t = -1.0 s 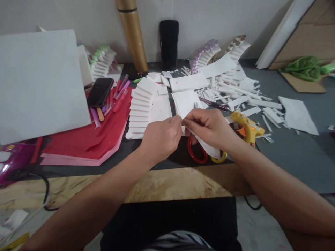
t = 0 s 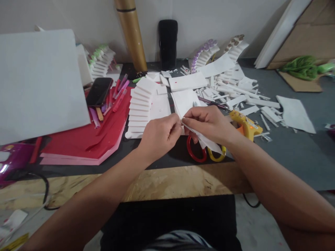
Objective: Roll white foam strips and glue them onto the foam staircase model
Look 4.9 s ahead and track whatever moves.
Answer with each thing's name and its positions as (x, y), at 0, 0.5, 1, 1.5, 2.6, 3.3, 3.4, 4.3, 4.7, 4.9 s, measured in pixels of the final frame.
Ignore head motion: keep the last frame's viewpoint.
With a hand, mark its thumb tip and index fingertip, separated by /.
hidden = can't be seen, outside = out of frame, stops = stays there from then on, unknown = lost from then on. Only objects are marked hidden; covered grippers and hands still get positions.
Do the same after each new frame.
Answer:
thin white foam strip: (202, 138) (199, 140) (197, 139) (197, 138) (194, 133) (182, 120) (196, 132) (197, 140) stops
left hand: (179, 124)/(175, 133) (174, 126)/(175, 127) (182, 121)/(187, 120) (182, 124)/(189, 117) (176, 118)/(179, 125) (180, 120)/(179, 131) (177, 119)/(178, 130) (181, 121)/(186, 116) (184, 120)/(190, 120) (183, 119)/(190, 121)
right hand: (180, 122)/(185, 129) (182, 124)/(186, 132) (180, 123)/(185, 128) (182, 121)/(183, 128) (181, 115)/(183, 118) (178, 121)/(186, 122) (178, 117)/(185, 119) (178, 117)/(187, 120) (182, 118)/(186, 120) (184, 119)/(185, 122)

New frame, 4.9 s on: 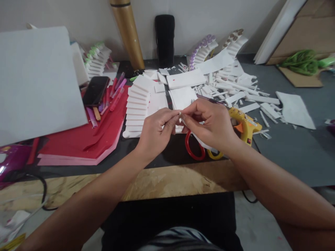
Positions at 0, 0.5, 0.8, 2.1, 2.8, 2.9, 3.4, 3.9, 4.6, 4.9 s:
thin white foam strip: (196, 137) (196, 138) (199, 141) (199, 134) (193, 136) (195, 136) (196, 133) stops
left hand: (180, 117)/(187, 119) (180, 117)/(187, 119) (180, 119)/(184, 125) (176, 116)/(178, 124) (177, 119)/(182, 107) (180, 117)/(188, 110) (182, 116)/(189, 115) (180, 114)/(185, 114) (181, 117)/(187, 112) (186, 120)/(186, 118)
right hand: (181, 117)/(182, 120) (182, 117)/(181, 119) (181, 119)/(184, 122) (174, 118)/(184, 118) (177, 115)/(184, 119) (176, 116)/(185, 118) (177, 113)/(185, 117) (175, 114)/(187, 117) (178, 115)/(187, 120) (178, 118)/(186, 120)

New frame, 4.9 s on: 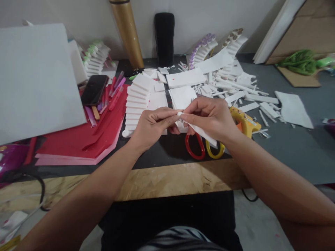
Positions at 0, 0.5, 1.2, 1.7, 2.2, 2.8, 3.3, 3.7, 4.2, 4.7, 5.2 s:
thin white foam strip: (197, 130) (195, 125) (187, 116) (182, 116) (192, 122) (179, 111) (189, 118) (180, 115) (187, 115) (188, 122) (185, 116)
left hand: (186, 118)/(186, 117) (182, 116)/(183, 115) (183, 113)/(184, 112) (185, 116)/(188, 113) (178, 110)/(183, 108) (177, 110)/(179, 106) (183, 117)/(189, 114) (184, 116)/(185, 113) (183, 113)/(183, 111) (178, 112)/(182, 110) (174, 110)/(181, 107)
right hand: (178, 117)/(187, 119) (179, 108)/(185, 117) (182, 117)/(184, 123) (180, 119)/(184, 123) (184, 98)/(177, 115) (178, 111)/(177, 117) (183, 116)/(185, 125) (180, 117)/(183, 124) (182, 116)/(185, 123) (183, 106)/(180, 119) (180, 105)/(179, 117)

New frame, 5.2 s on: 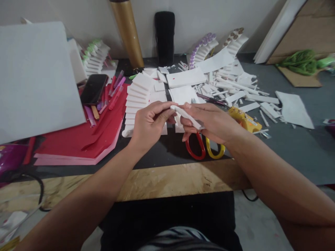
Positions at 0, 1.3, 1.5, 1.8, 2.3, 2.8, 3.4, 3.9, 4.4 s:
thin white foam strip: (185, 116) (179, 112) (179, 112) (178, 111) (179, 113) (177, 113) (178, 113) (187, 120) (177, 112)
left hand: (175, 110)/(182, 107) (182, 115)/(179, 114) (182, 116)/(180, 116) (179, 115)/(180, 113) (177, 115)/(180, 115) (180, 116)/(184, 113) (183, 116)/(179, 114) stops
right hand: (181, 105)/(179, 117) (184, 116)/(186, 125) (184, 116)/(187, 124) (184, 118)/(185, 127) (183, 116)/(182, 126) (180, 115)/(180, 125) (184, 117)/(185, 123) (183, 107)/(176, 116) (177, 115)/(182, 125)

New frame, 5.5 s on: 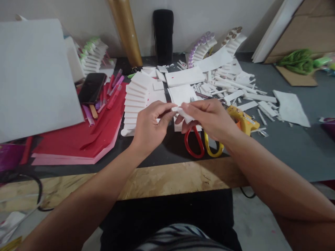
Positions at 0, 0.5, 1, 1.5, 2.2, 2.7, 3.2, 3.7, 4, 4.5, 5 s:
right hand: (179, 107)/(180, 120) (181, 113)/(182, 119) (181, 116)/(181, 123) (182, 114)/(184, 123) (180, 116)/(181, 126) (186, 94)/(180, 114) (179, 111)/(179, 117) (183, 113)/(183, 122) (183, 116)/(182, 123) (178, 104)/(182, 118) (176, 114)/(184, 126)

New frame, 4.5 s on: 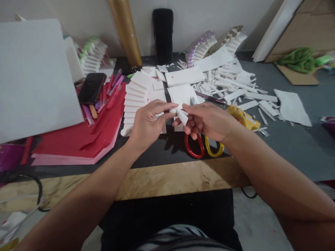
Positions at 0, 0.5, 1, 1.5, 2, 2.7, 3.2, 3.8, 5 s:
thin white foam strip: (180, 114) (175, 111) (175, 113) (177, 115) (174, 113) (174, 115) (175, 117) (178, 117) (172, 118)
left hand: (178, 113)/(182, 107) (178, 114)/(180, 109) (179, 116)/(178, 110) (177, 114)/(181, 109) (178, 115)/(180, 111) (177, 118)/(176, 114) (175, 119)/(176, 116) (174, 119)/(177, 116) (175, 120)/(173, 121)
right hand: (178, 103)/(182, 118) (175, 114)/(184, 126) (182, 115)/(181, 123) (180, 100)/(177, 116) (177, 115)/(179, 124) (178, 116)/(178, 119) (177, 120)/(176, 119) (177, 109)/(177, 115) (180, 120)/(176, 124)

